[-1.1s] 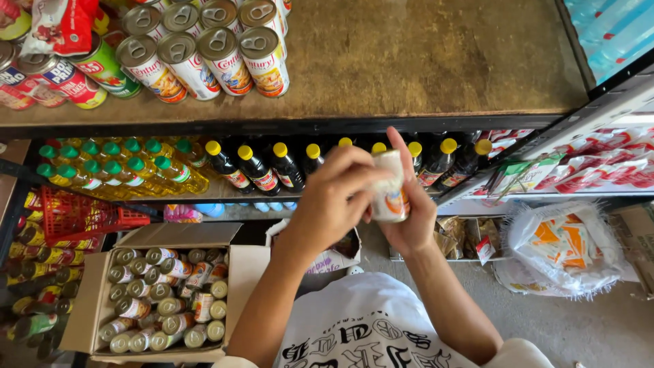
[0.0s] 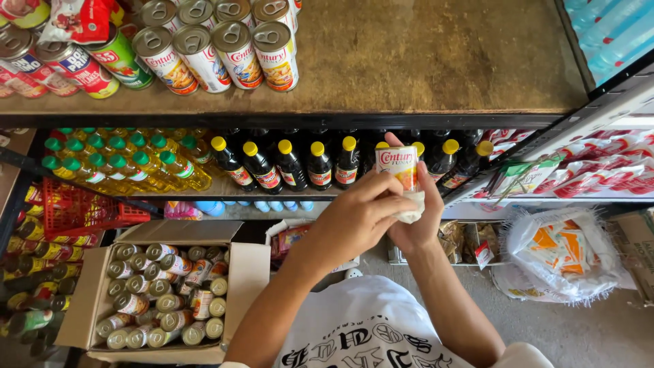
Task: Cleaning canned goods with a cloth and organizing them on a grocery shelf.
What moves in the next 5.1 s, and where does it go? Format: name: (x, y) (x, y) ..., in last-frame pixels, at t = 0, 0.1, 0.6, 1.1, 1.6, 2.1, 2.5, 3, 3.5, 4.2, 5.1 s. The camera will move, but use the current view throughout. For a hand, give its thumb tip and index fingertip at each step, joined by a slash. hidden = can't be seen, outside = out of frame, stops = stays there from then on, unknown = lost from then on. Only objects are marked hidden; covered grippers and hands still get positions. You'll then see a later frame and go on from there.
Century tuna can: (398, 178) (395, 190) (395, 196) (394, 199) (399, 189) (399, 187) (400, 189) (401, 176) (397, 179) (397, 196) (392, 198)
small white cloth: (410, 208) (401, 172) (397, 174) (395, 169) (403, 193) (408, 192) (408, 193) (416, 214) (411, 209) (396, 173) (390, 175)
left hand: (401, 208)/(415, 204) (395, 190)/(408, 184) (388, 189)/(406, 176) (386, 183)/(400, 177) (394, 192)/(406, 190) (397, 197)/(410, 194) (399, 201)/(410, 199) (405, 211)/(419, 208) (397, 210)/(413, 209) (388, 184)/(405, 175) (379, 183)/(398, 173)
right hand: (421, 168)/(394, 140) (418, 172)/(386, 150) (423, 176)/(406, 145) (425, 171)/(381, 161) (423, 171)/(406, 142) (421, 166)/(385, 145) (426, 171)/(384, 159) (431, 162)/(387, 146) (423, 174)/(387, 166) (420, 174)/(378, 176) (414, 185)/(390, 146)

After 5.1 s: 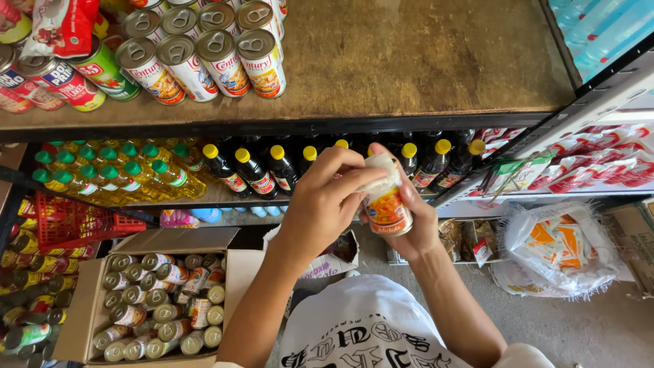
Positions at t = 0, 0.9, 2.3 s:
small white cloth: (380, 176) (374, 176) (360, 172)
left hand: (370, 184)/(388, 173) (358, 185)/(376, 174) (358, 180)/(371, 178)
right hand: (406, 184)/(381, 147) (358, 215)/(383, 160) (358, 204)/(385, 162)

